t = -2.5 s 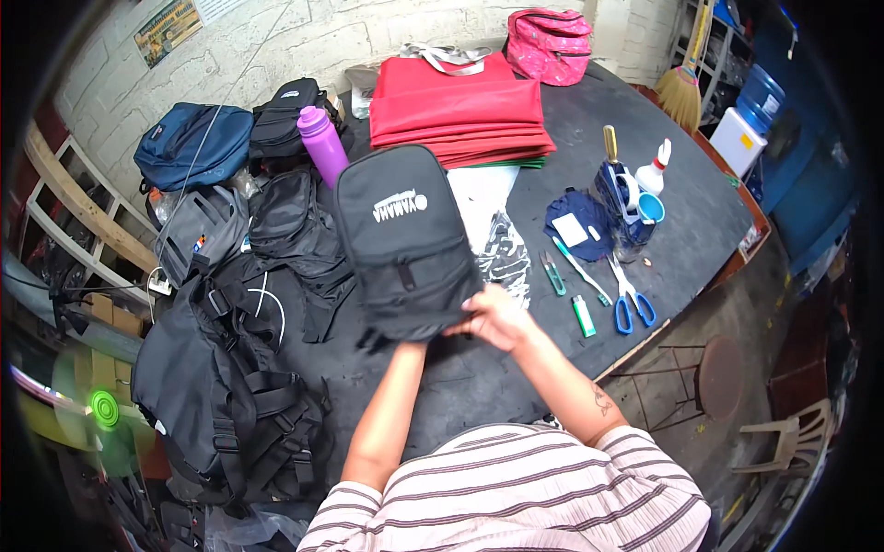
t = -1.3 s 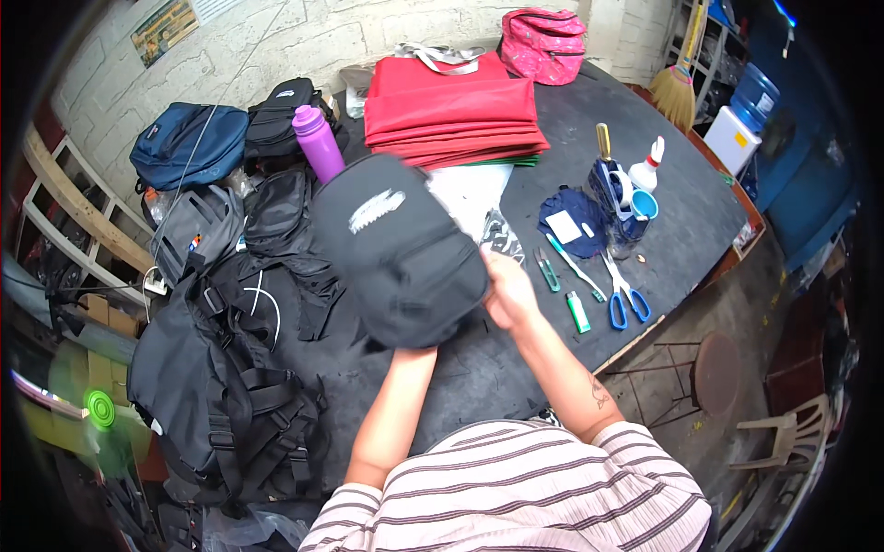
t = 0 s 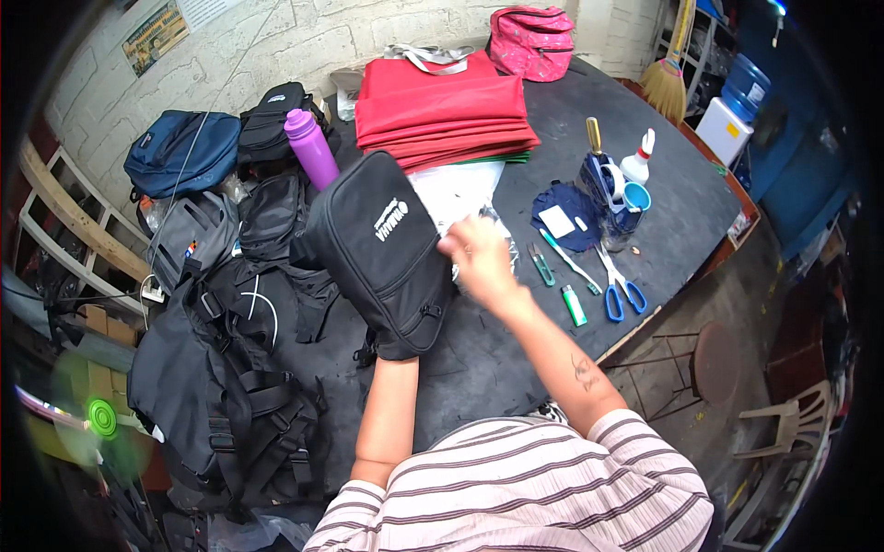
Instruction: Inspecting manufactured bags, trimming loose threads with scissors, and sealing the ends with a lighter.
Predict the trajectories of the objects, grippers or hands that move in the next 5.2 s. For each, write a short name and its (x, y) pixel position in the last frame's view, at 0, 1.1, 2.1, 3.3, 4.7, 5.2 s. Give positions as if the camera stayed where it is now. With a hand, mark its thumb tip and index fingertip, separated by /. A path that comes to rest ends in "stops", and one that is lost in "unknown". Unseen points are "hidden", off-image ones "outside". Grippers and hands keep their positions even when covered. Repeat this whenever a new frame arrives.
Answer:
black Yamaha bag: (383, 253) (402, 268) (369, 264) (394, 310) (416, 284) (423, 276)
teal and white toothbrush: (569, 261) (561, 254) (467, 270) (596, 255) (611, 277) (611, 277)
green thread snips: (541, 265) (541, 265) (541, 265) (541, 265) (487, 268) (485, 264)
left hand: (397, 260)/(412, 241) (357, 281)/(387, 250) (421, 273)/(424, 246) (416, 323)/(420, 300) (453, 293)/(446, 283) (474, 288)/(467, 273)
right hand: (444, 244)/(456, 240) (558, 258)/(571, 251) (481, 288)/(485, 295) (585, 272)/(594, 261) (466, 286)/(497, 265) (495, 260)/(490, 272)

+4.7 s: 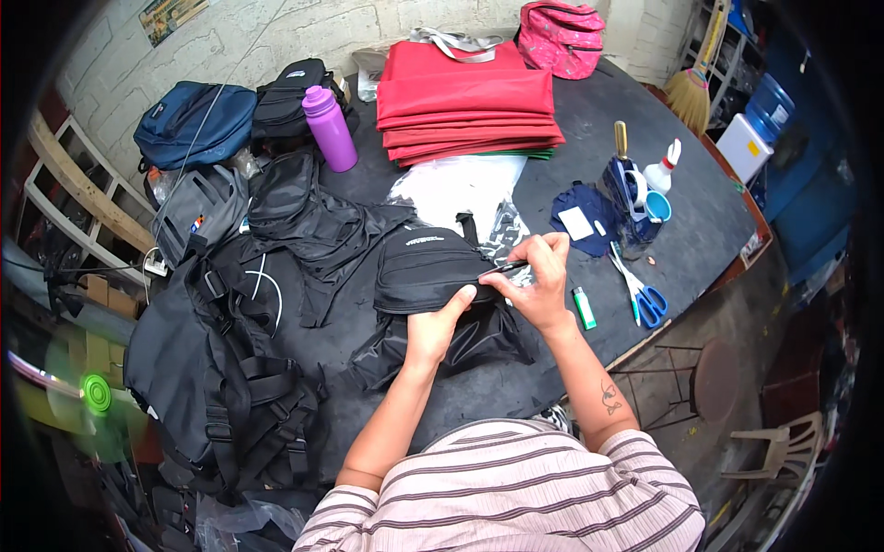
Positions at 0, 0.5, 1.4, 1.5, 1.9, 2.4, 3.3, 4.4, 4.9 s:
black Yamaha bag: (432, 276) (440, 267) (441, 246) (446, 246) (454, 240) (455, 238) (439, 258) (438, 261) (434, 250)
green thread snips: (510, 266) (506, 262) (501, 255) (505, 253) (508, 231) (490, 240) (524, 261) (532, 256) (501, 268)
left hand: (471, 289)/(463, 278) (492, 285)/(487, 268) (452, 256)/(454, 244) (459, 251)/(457, 245) (457, 229)/(454, 233) (465, 238)/(467, 232) (482, 271)/(473, 267) (458, 296)/(458, 272) (468, 291)/(458, 265)
right hand: (485, 282)/(519, 264) (516, 258)/(509, 270) (474, 265)/(483, 251) (474, 263)/(484, 249) (496, 243)/(506, 219) (498, 247)/(503, 235) (524, 272)/(532, 251) (513, 258)/(528, 235) (481, 280)/(488, 255)

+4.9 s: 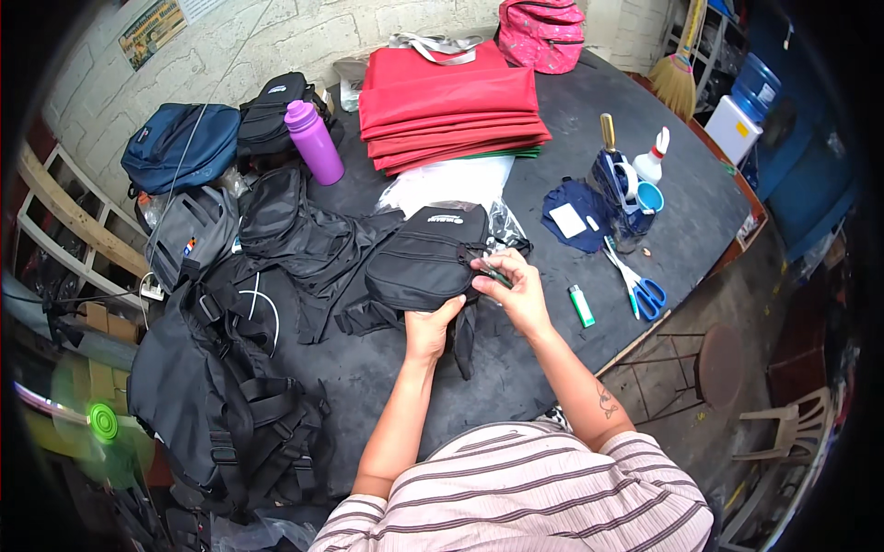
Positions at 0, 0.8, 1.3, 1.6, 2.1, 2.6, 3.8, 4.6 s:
black Yamaha bag: (427, 259) (428, 257) (421, 258) (420, 253) (409, 255) (405, 261) (418, 261) (437, 270)
green thread snips: (495, 273) (502, 264) (479, 259) (472, 268) (482, 248) (475, 242) (465, 256) (537, 223)
left hand: (463, 298)/(451, 273) (467, 295)/(455, 272) (448, 283)/(428, 259) (444, 286)/(426, 265) (449, 283)/(427, 265) (455, 282)/(439, 271) (434, 282)/(426, 265) (460, 294)/(453, 274)
right hand: (476, 286)/(481, 260) (478, 266)/(480, 267) (473, 272)/(476, 246) (476, 277)/(471, 254) (485, 253)/(487, 239) (479, 250)/(488, 242) (470, 266)/(475, 242) (505, 222)/(503, 226)

